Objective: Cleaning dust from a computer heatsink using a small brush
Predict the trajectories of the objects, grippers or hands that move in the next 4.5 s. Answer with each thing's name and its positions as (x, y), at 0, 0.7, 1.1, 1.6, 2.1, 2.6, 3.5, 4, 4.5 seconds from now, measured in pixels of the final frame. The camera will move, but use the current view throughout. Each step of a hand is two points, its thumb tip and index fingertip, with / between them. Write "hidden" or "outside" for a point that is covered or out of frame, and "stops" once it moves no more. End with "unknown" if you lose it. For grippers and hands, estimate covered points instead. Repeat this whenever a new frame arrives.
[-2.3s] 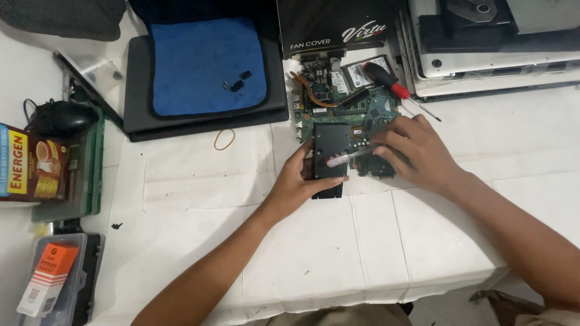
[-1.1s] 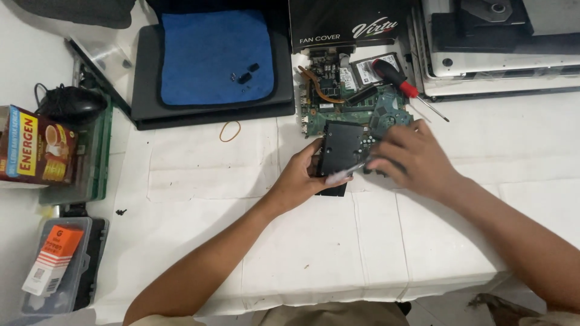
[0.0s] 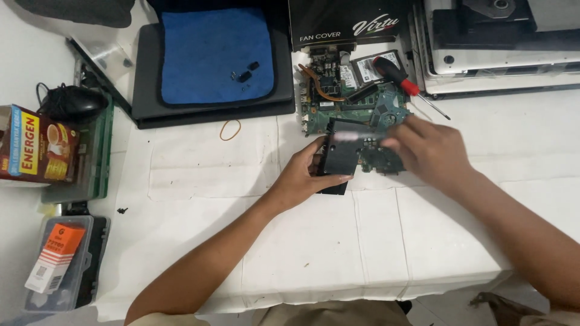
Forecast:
black finned heatsink: (341, 155) (342, 155) (341, 159) (329, 155) (327, 160) (333, 166) (338, 171) (341, 176) (340, 176)
clear toothbrush with red and white bristles: (383, 138) (393, 130) (379, 145) (384, 154) (382, 150) (372, 172) (397, 144) (380, 173) (394, 147)
left hand: (350, 178)/(342, 136) (349, 181)/(344, 138) (351, 181)/(343, 140) (334, 164)/(335, 134) (349, 179)/(336, 148) (339, 181)/(335, 151) (341, 184)/(342, 159) (344, 188)/(344, 163) (342, 188)/(346, 161)
right hand: (382, 144)/(391, 140) (386, 138)/(393, 132) (379, 148)/(388, 145) (384, 158)/(384, 149) (384, 154)/(381, 142) (378, 168)/(375, 160) (393, 151)/(391, 147) (374, 173)/(380, 163) (381, 156)/(390, 148)

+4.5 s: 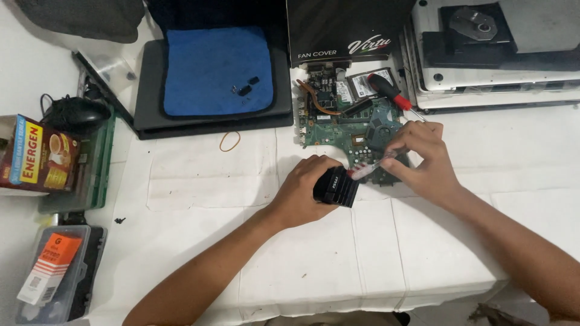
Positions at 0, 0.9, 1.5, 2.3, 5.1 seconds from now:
clear toothbrush with red and white bristles: (388, 158) (384, 164) (386, 161) (368, 194) (380, 147)
left hand: (339, 198)/(342, 171) (340, 202)/(345, 177) (340, 201)/(345, 175) (341, 199)/(345, 173) (350, 193)/(345, 166)
right hand: (376, 167)/(385, 160) (374, 166)/(383, 161) (372, 168)/(382, 163) (357, 207)/(367, 191) unknown

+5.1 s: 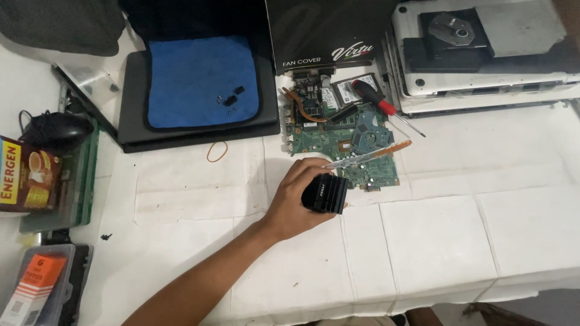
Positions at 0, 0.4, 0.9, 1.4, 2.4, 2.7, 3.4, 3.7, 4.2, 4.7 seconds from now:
black finned heatsink: (325, 194) (329, 194) (328, 196) (331, 195) (308, 182) (317, 181) (324, 187) (323, 189) (321, 187) (325, 190)
clear toothbrush with red and white bristles: (367, 157) (371, 157) (371, 159) (375, 160) (369, 133) (357, 180) (368, 162) (366, 171) (360, 188) (375, 156)
left hand: (339, 203)/(333, 177) (339, 203)/(336, 177) (340, 205)/(336, 178) (341, 208)/(339, 179) (332, 185)/(314, 160) (334, 198)/(323, 167) (333, 200)/(329, 170) (333, 202)/(330, 174) stops

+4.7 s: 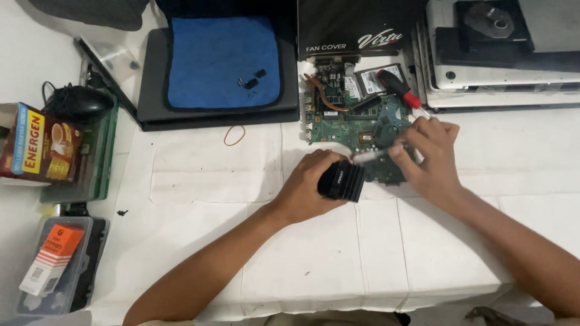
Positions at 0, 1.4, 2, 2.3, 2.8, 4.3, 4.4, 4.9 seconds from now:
black finned heatsink: (342, 181) (342, 181) (350, 196) (350, 192) (348, 175) (360, 147) stops
clear toothbrush with red and white bristles: (394, 149) (392, 154) (388, 151) (392, 169) (406, 131) (435, 121) stops
left hand: (349, 196)/(348, 166) (347, 195)/(348, 165) (349, 206)/(357, 177) (342, 194)/(358, 169) (352, 184)/(364, 151) (355, 185)/(326, 194) (352, 186)/(335, 195) (329, 181)/(341, 195)
right hand: (389, 152)/(396, 153) (384, 157)/(395, 154) (383, 149)/(394, 151) (378, 194)/(383, 170) (374, 164)/(386, 162) (402, 138)/(407, 138) stops

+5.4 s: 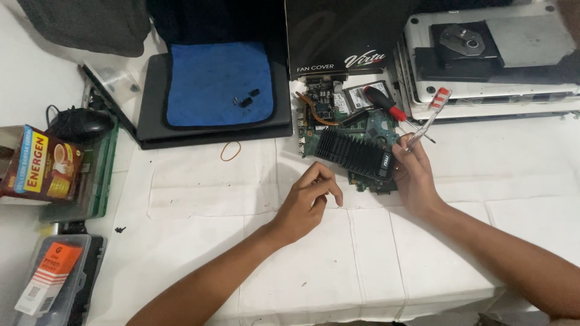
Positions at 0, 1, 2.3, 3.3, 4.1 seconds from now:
black finned heatsink: (353, 155) (334, 176) (330, 193) (329, 185) (331, 185)
clear toothbrush with red and white bristles: (423, 129) (395, 145) (377, 186) (378, 173) (379, 166)
left hand: (321, 191)/(334, 206) (343, 194)/(339, 157) (350, 211)/(346, 167) (346, 197)/(340, 174) (351, 200)/(343, 174)
right hand: (393, 148)/(397, 148) (373, 176)/(374, 176) (380, 188)/(364, 182) (372, 179)/(369, 178) (376, 171)/(373, 172)

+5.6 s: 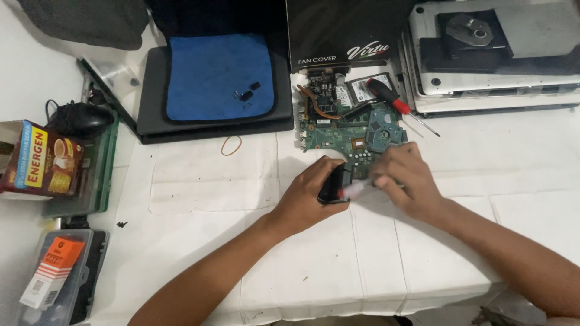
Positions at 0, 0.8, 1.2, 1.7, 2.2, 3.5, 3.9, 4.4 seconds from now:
black finned heatsink: (334, 184) (342, 180) (325, 171) (326, 170) (328, 171) (331, 176) stops
clear toothbrush with red and white bristles: (377, 180) (403, 146) (376, 168) (377, 150) (370, 156) (384, 144) (370, 158) (379, 143)
left hand: (353, 195)/(346, 171) (347, 204)/(339, 169) (341, 195)/(325, 160) (346, 191)/(328, 151) (346, 188)/(330, 149) (343, 194)/(333, 150) (343, 196)/(334, 154) (345, 201)/(337, 155)
right hand: (375, 174)/(372, 174) (403, 149)/(390, 147) (376, 174)/(372, 164) (376, 154)/(377, 149) (371, 159)/(371, 154) (382, 147)/(383, 144) (372, 156)/(372, 152) (377, 151)/(376, 147)

